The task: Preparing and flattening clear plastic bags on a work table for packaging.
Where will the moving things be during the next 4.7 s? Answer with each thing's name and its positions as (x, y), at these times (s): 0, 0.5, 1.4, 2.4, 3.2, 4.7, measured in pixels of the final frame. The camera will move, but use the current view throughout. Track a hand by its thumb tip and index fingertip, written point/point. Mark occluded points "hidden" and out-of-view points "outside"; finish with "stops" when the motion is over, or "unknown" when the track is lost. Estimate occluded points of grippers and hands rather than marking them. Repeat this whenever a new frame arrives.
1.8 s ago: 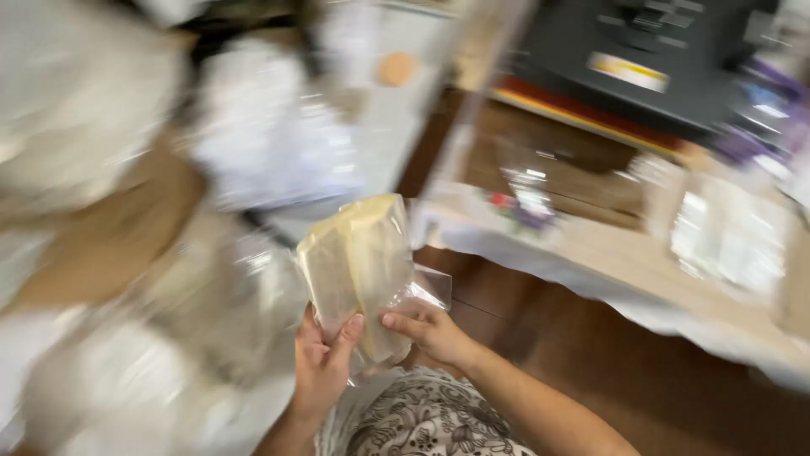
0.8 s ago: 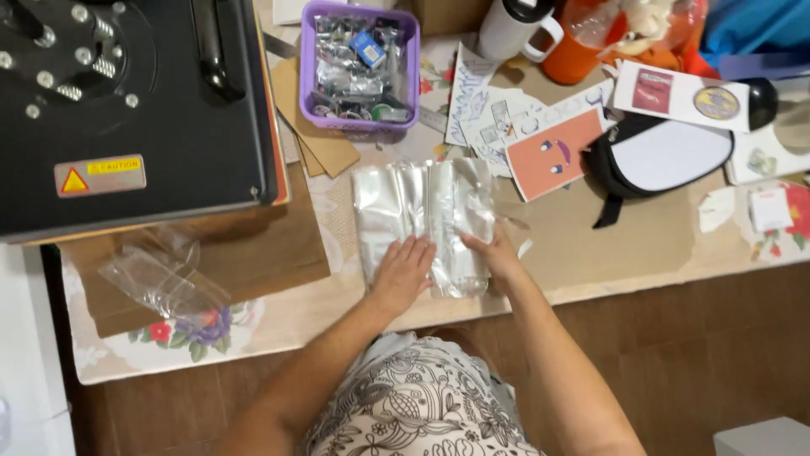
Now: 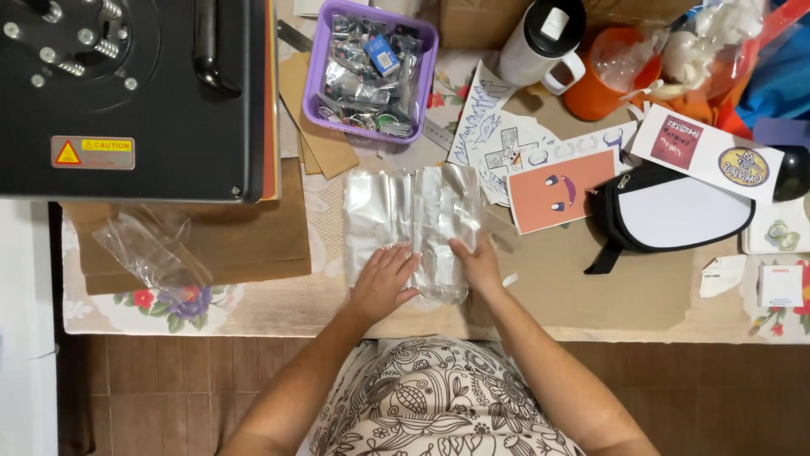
thick stack of yellowish clear plastic bags: (447, 233) (446, 247) (453, 254) (449, 274) (458, 283) (481, 287)
small clear plastic bag: (499, 238) (491, 254) (497, 261) (550, 259) (564, 256) (564, 256)
left hand: (418, 292)/(419, 256) (416, 249)/(418, 173) (446, 264)/(436, 244) (421, 251)/(442, 245) (422, 256)/(444, 250) (469, 256)/(457, 255)
right hand: (445, 239)/(458, 234) (445, 258)/(457, 258) (458, 273)/(451, 260) (537, 263)/(535, 269) (502, 258)/(495, 255) (500, 274)/(494, 268)

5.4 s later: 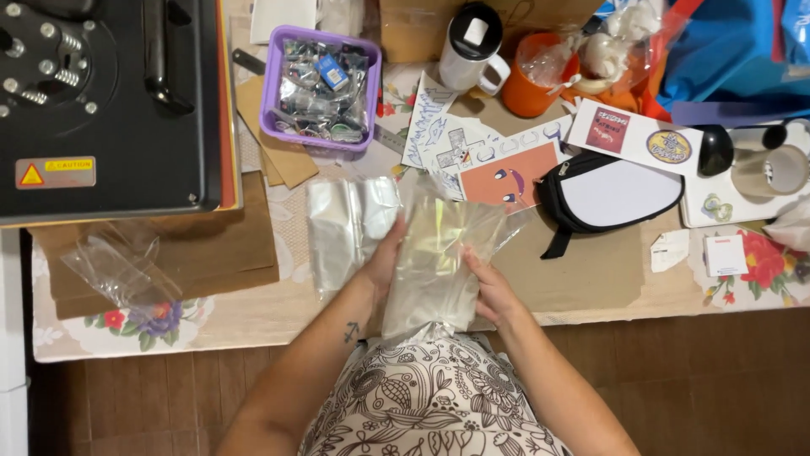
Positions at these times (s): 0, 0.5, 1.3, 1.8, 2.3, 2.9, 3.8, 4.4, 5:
thick stack of yellowish clear plastic bags: (437, 266) (476, 267) (446, 224) (443, 224) (446, 229) (431, 219) (451, 255) (442, 251) (432, 231)
narrow crinkled clear plastic bag: hidden (369, 221) (165, 208) stops
left hand: (406, 215)/(444, 227) (418, 233)/(419, 232) (354, 282)/(357, 269) (401, 281)/(389, 283) (410, 290)/(406, 285) (409, 227)/(393, 212) (433, 273)/(433, 256) (418, 291)/(414, 267) (394, 294)/(390, 293)
right hand: (466, 254)/(456, 247) (491, 262)/(479, 253) (460, 212)/(457, 204) (451, 216)/(458, 212) (460, 224)/(463, 220) (445, 225)/(451, 215) (462, 275)/(465, 243) (450, 254)/(452, 242) (443, 238)/(448, 225)

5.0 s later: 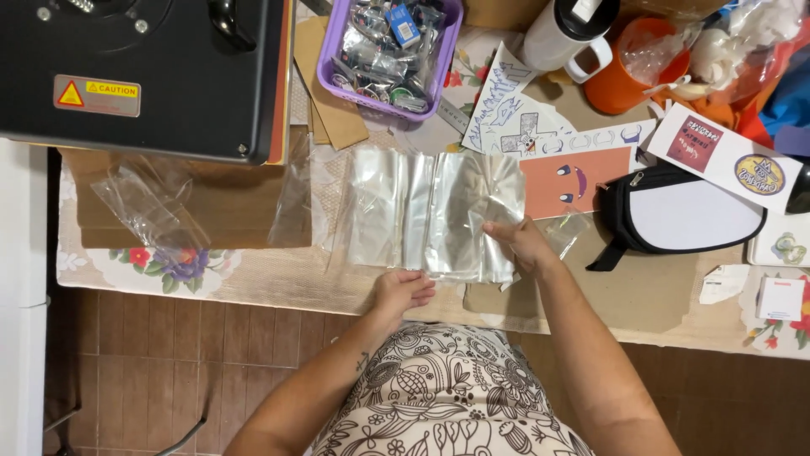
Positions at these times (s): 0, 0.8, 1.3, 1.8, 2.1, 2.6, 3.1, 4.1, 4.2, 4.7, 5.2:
thick stack of yellowish clear plastic bags: (473, 218) (474, 219) (529, 249) (546, 232) stops
creased stack of clear plastic bags: (391, 209) (391, 209) (391, 209) (391, 209) (391, 209) (391, 209) (391, 209) (398, 212) (400, 212) (424, 228) (419, 217)
narrow crinkled clear plastic bag: (294, 196) (294, 196) (280, 204) (246, 210) stops
left hand: (428, 280)/(422, 276) (424, 267)/(424, 276) (330, 240)/(311, 214) (399, 244)/(386, 209) (438, 267)/(427, 219) (402, 219)/(402, 184) (400, 195)/(396, 153) (382, 226)/(362, 213) (388, 233)/(367, 217) (397, 246)/(401, 217) (404, 234)/(383, 198)
right hand: (487, 229)/(492, 215) (485, 231)/(490, 214) (542, 257)/(546, 245) (555, 243)/(563, 227) (565, 247)/(593, 228) (432, 260)/(449, 217) (413, 274)/(414, 228) (420, 237)/(446, 207) (424, 235)/(442, 211) (471, 225)/(442, 228) (431, 231)/(440, 220)

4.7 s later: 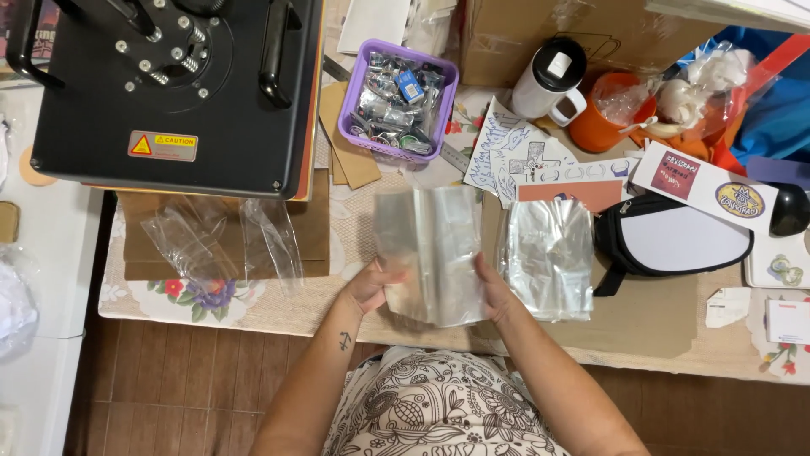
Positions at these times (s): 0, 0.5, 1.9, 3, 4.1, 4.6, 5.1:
creased stack of clear plastic bags: (430, 255) (426, 247) (424, 247) (427, 244) (420, 245) (411, 242) (413, 243)
left hand: (406, 270)/(410, 243) (412, 258)/(393, 225) (453, 260)/(442, 255) (446, 249)/(443, 245) (365, 232)/(373, 238) (396, 240)/(396, 235) (426, 263)/(419, 230)
right hand: (473, 248)/(447, 254) (437, 257)/(446, 249) (456, 242)/(444, 248) (445, 256)/(450, 240) (412, 262)/(407, 257) (424, 222)/(425, 220) (439, 249)/(445, 241)

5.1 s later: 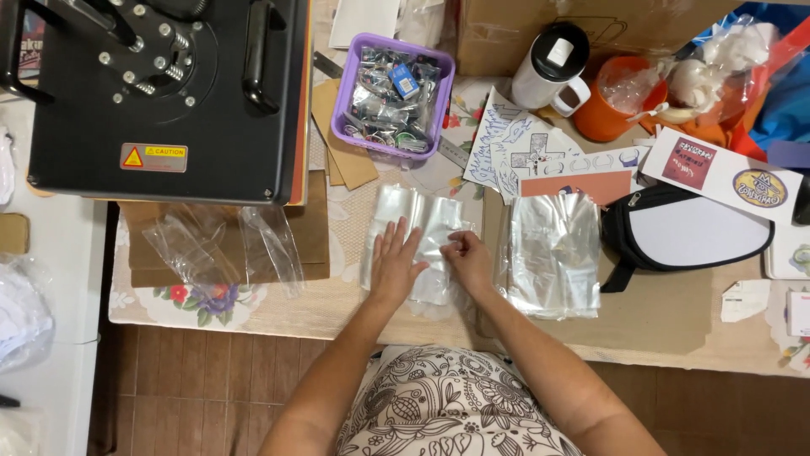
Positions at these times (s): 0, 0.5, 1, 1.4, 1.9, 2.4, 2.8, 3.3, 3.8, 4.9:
creased stack of clear plastic bags: (414, 243) (414, 243) (417, 243) (417, 244) (428, 249) stops
single flat clear plastic bag: hidden hidden hidden hidden hidden hidden hidden hidden (331, 262) (328, 291)
left hand: (427, 264)/(420, 230) (414, 248)/(402, 220) (409, 246)/(372, 228) (394, 239)/(379, 236) (410, 255)/(409, 232) (386, 241)/(370, 220) (437, 262)/(388, 226) (405, 259)/(404, 240) (336, 239)/(336, 237) (281, 286)/(291, 290)
right hand: (441, 249)/(447, 239) (441, 249)/(454, 232) (418, 254)/(414, 235) (406, 246)/(416, 225) (432, 240)/(445, 238) (428, 242)/(439, 238) (423, 243)/(439, 239) (419, 245)/(445, 234) (431, 239)/(445, 209) (391, 228)/(374, 225)

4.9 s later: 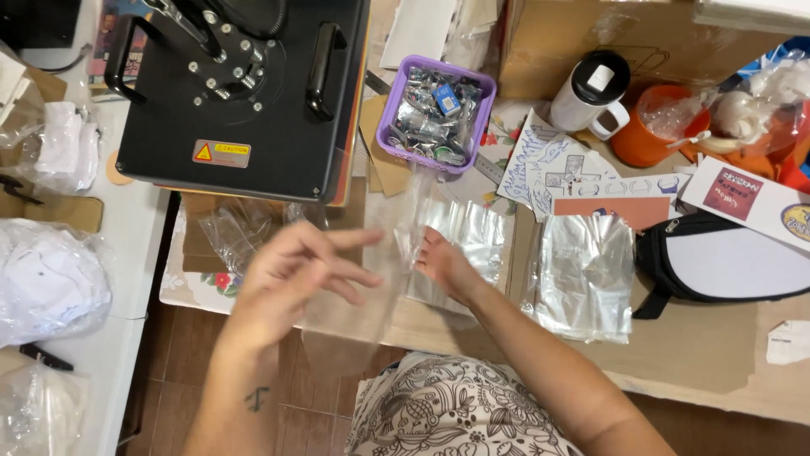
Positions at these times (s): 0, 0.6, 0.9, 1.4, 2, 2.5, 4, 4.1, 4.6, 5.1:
single flat clear plastic bag: (367, 279) (455, 276) (442, 274) (409, 255) (409, 255) (409, 255) hidden hidden hidden hidden
single flat clear plastic bag: hidden hidden hidden hidden (569, 290) (533, 268) (405, 294) (406, 290) (422, 302) (429, 240)
left hand: (331, 264)/(338, 270) (359, 243)/(359, 243) (375, 256)/(372, 256) (462, 269)/(453, 242) (600, 292)/(567, 269) (517, 264)/(517, 267) (361, 283)/(360, 282) (362, 280)/(361, 279) (377, 289)/(372, 285) (369, 255)/(334, 223)
right hand: (425, 235)/(408, 231) (534, 256)/(525, 264) (521, 275)/(518, 280) (585, 312)/(617, 297) (556, 305)/(567, 294) (536, 267)/(569, 227) (372, 231)/(390, 228) (376, 246)/(390, 235) (388, 264)/(390, 254) (503, 188)/(499, 182)

